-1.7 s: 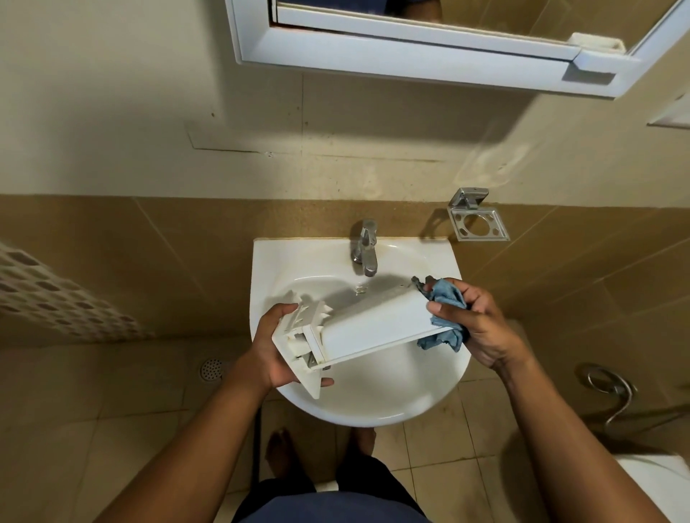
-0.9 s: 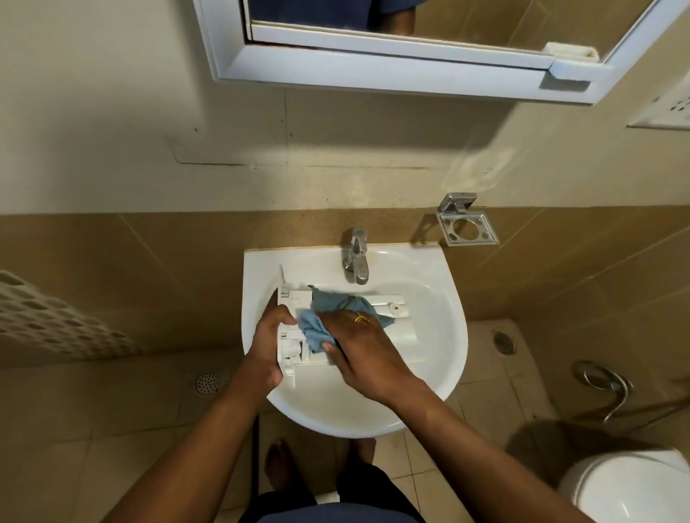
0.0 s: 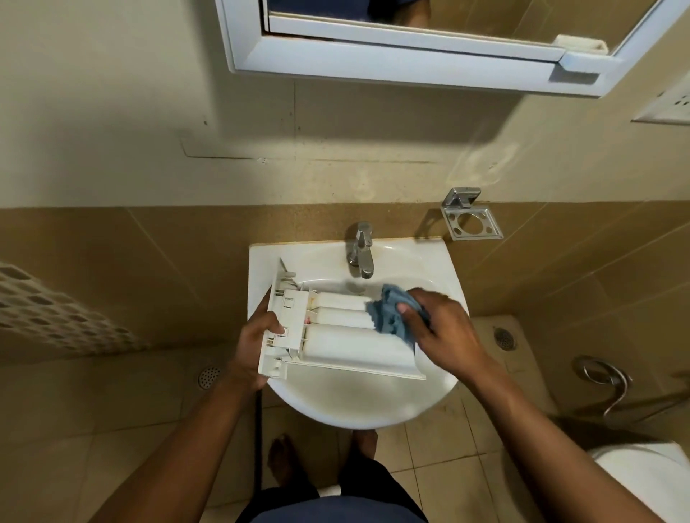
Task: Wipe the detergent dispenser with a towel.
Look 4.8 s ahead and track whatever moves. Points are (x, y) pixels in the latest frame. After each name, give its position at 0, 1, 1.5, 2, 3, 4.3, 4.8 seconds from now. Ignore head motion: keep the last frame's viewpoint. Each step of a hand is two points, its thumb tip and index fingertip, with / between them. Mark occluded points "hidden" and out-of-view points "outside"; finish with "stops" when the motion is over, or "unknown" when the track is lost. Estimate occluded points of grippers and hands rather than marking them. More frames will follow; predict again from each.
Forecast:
white plastic detergent dispenser drawer: (340, 333) (337, 334) (338, 334) (331, 326) (333, 314) (320, 300) (325, 299)
blue cloth towel: (395, 312) (335, 295) (394, 311) (378, 307) (309, 312) (429, 305) (410, 307)
left hand: (285, 335)/(303, 299) (292, 329)/(305, 283) (287, 329)/(300, 282) (280, 326)/(294, 276) (282, 308)/(293, 283) (255, 315)/(273, 285) (260, 314)/(276, 281)
right hand: (404, 303)/(406, 313) (341, 288)/(336, 278) (407, 317)/(396, 302) (392, 317)/(379, 301) (309, 332)/(300, 319) (443, 311)/(436, 296) (412, 303)/(406, 301)

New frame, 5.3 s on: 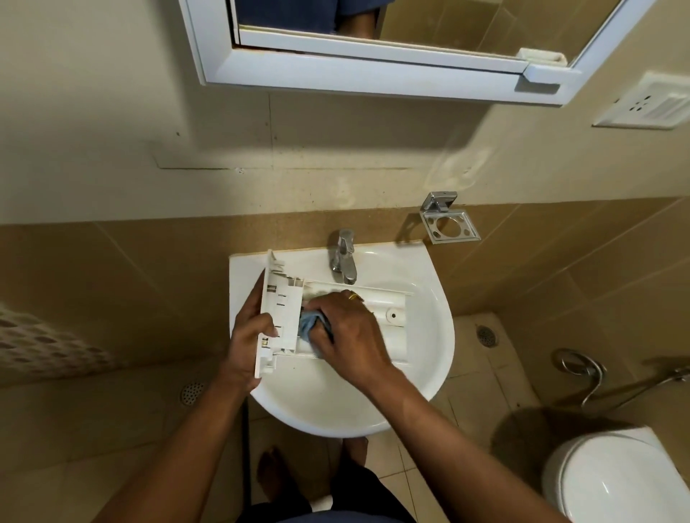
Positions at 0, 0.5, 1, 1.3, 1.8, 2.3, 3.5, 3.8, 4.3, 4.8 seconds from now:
white plastic detergent dispenser drawer: (332, 321) (328, 328) (335, 342) (332, 341) (331, 326) (332, 321) (330, 318) (320, 312) (328, 300) (337, 316)
blue cloth towel: (313, 325) (375, 301) (340, 298) (386, 304) (363, 310) (328, 304) (342, 322) (350, 322) (347, 338) (410, 286)
left hand: (280, 333)/(285, 278) (273, 339)/(281, 277) (281, 345)/(296, 289) (275, 343)/(288, 290) (277, 333)/(285, 278) (278, 326)/(289, 276) (280, 326)/(280, 272) (272, 323)/(277, 277) (272, 312)/(279, 282) (274, 335)/(283, 275)
right hand: (316, 325)/(311, 314) (366, 308)/(366, 294) (343, 301)/(333, 294) (388, 304)/(382, 312) (368, 311)/(354, 299) (333, 312)/(322, 293) (343, 328)/(339, 312) (351, 338)/(342, 319) (343, 349)/(338, 334) (410, 284)/(407, 280)

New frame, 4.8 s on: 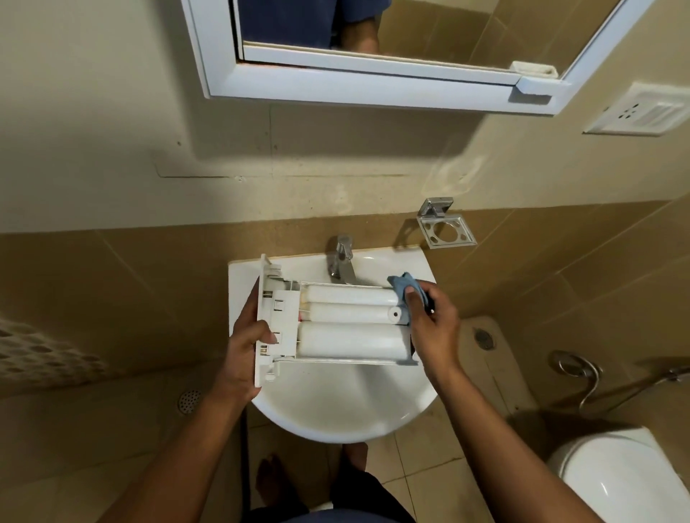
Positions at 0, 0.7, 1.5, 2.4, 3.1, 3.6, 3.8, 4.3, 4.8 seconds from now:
white plastic detergent dispenser drawer: (336, 321) (338, 342) (335, 359) (345, 369) (354, 369) (361, 369) (360, 378) (358, 370) (348, 372)
blue cloth towel: (409, 291) (413, 309) (318, 314) (348, 314) (337, 308) (333, 311) (337, 314) (328, 316) (380, 319)
left hand: (275, 341)/(283, 282) (282, 339)/(292, 306) (293, 342)/(299, 289) (310, 323)/(316, 323) (316, 280)/(335, 318) (309, 278)/(328, 322) (308, 281)/(332, 326) (308, 276)/(322, 315) (302, 277)/(303, 297)
right hand: (408, 289)/(406, 285) (401, 294)/(396, 299) (325, 320)/(307, 308) (350, 312)/(336, 314) (327, 312)/(328, 302) (337, 315)/(323, 312) (340, 315)/(324, 314) (344, 317)/(330, 318) (371, 320)/(370, 330)

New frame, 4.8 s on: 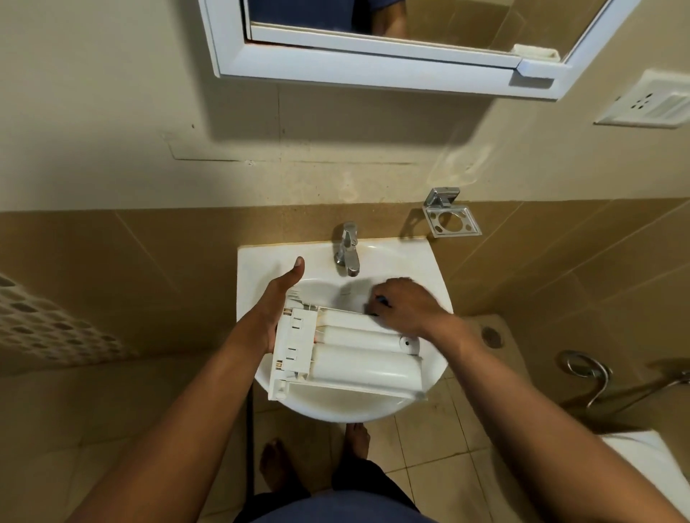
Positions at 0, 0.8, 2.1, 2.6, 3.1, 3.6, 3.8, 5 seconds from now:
white plastic detergent dispenser drawer: (348, 352) (322, 324) (339, 310) (336, 319) (354, 309) (356, 349) (357, 331) (355, 317)
blue cloth towel: (382, 303) (394, 280) (329, 310) (406, 351) (416, 353) (395, 292) (392, 266) (320, 287)
left hand: (306, 257)/(307, 279) (261, 253)/(274, 280) (266, 258)/(293, 304) (264, 265)/(292, 292) (249, 268)/(290, 268) (305, 314)/(315, 323) (304, 308)/(309, 309) (306, 271)/(315, 279)
right hand: (373, 303)/(372, 313) (399, 287)/(390, 282) (326, 343)/(315, 325) (423, 328)/(410, 325) (419, 310)/(398, 315) (407, 290)/(398, 278) (404, 272)/(393, 264) (323, 297)/(311, 284)

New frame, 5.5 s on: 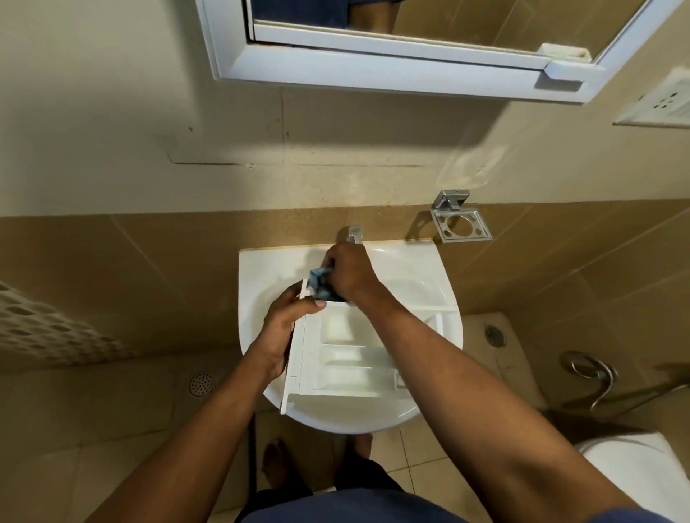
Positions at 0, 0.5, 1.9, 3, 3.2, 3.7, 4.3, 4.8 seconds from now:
white plastic detergent dispenser drawer: (361, 353) (353, 343) (359, 348) (377, 332) (373, 331) (364, 336) (361, 329) (362, 329)
blue cloth towel: (322, 284) (344, 283) (385, 328) (420, 301) (426, 306) (408, 318) (402, 314) (408, 298)
left hand: (323, 306)/(325, 286) (317, 284)/(312, 281) (318, 297)/(307, 289) (332, 294)/(334, 299) (326, 295)/(325, 302) (328, 306)/(321, 309) (329, 296)/(318, 303) (406, 282)/(396, 250)
right hand: (332, 273)/(327, 271) (365, 294)/(348, 276) (379, 300)/(377, 299) (429, 280)/(422, 277) (431, 283)/(424, 274) (413, 306)/(406, 294) (408, 300)/(404, 291) (419, 290)/(406, 271)

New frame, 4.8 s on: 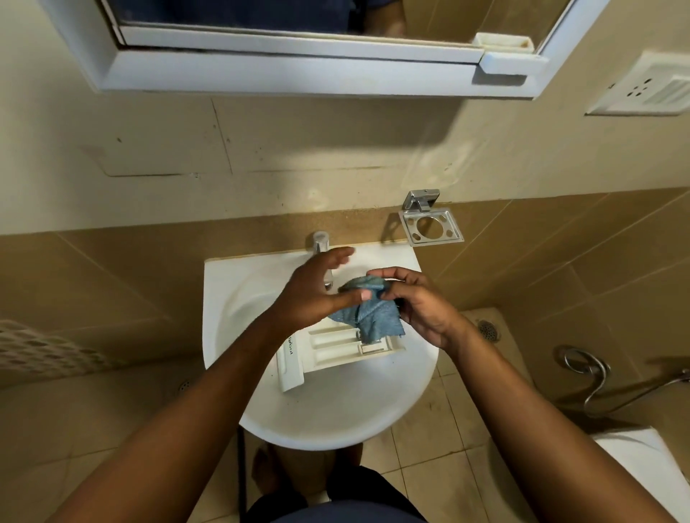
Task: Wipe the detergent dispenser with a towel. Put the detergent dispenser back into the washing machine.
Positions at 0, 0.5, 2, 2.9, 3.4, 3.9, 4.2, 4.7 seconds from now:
white plastic detergent dispenser drawer: (336, 340) (336, 340) (336, 340) (336, 340) (336, 340) (335, 337) (335, 346) (350, 331)
blue cloth towel: (369, 308) (368, 287) (371, 290) (427, 223) stops
left hand: (364, 293)/(356, 258) (345, 259)/(355, 260) (341, 288)/(343, 282) (385, 260)/(402, 239) (289, 297)/(275, 298) (300, 331)/(292, 337) (288, 344)/(278, 359) (284, 339)/(266, 389)
right hand: (382, 299)/(369, 279) (401, 286)/(380, 264) (391, 298)/(389, 285) (456, 246)/(447, 226) (395, 327)/(385, 311) (389, 348)/(381, 338) (371, 370)/(376, 394) (386, 346)/(378, 350)

